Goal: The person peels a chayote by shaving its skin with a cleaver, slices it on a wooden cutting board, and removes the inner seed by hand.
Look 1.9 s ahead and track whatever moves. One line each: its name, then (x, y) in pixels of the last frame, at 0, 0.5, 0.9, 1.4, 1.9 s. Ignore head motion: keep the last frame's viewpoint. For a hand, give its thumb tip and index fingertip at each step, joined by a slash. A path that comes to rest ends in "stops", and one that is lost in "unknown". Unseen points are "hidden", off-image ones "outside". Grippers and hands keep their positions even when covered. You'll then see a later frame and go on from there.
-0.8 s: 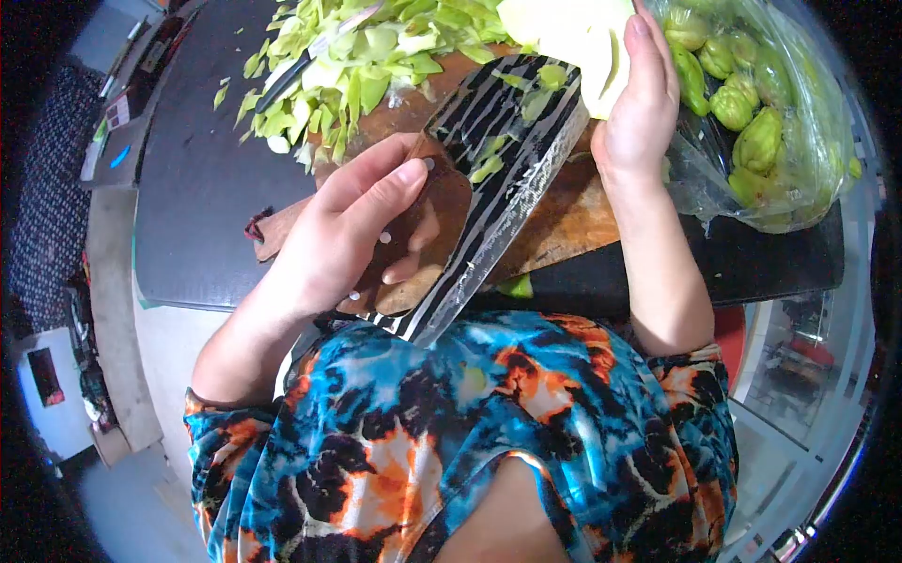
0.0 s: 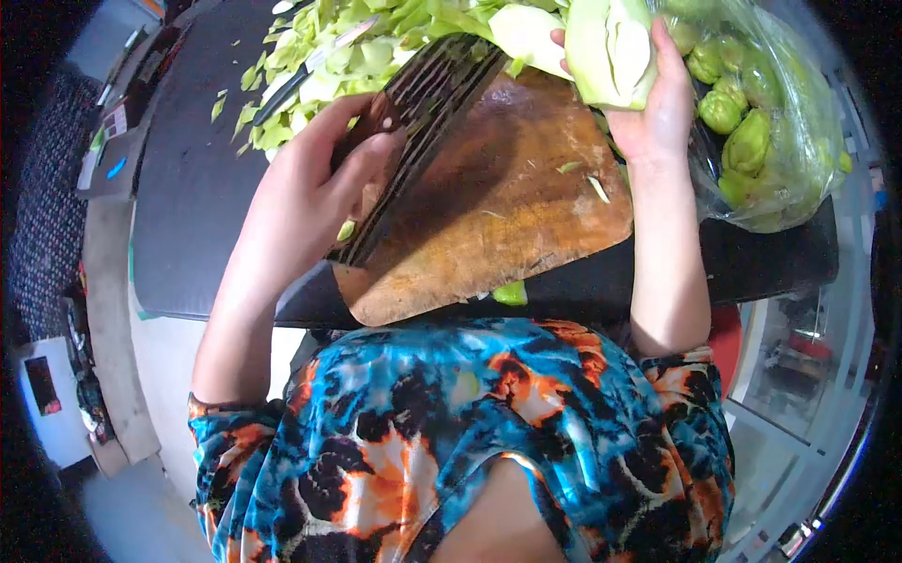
cleaver with striped blade: (411, 134) (471, 36) (433, 65) stops
peeled chayote half: (610, 49) (596, 49) (515, 144) (510, 192) (518, 186)
left hand: (384, 143)/(382, 118) (449, 87)/(456, 43) (463, 129)/(471, 96) (490, 209)/(519, 161) (510, 226)/(499, 176)
right hand: (658, 19)/outside (651, 22)/outside (529, 56)/(477, 82) (494, 66)/(449, 98) (484, 85)/(457, 118)

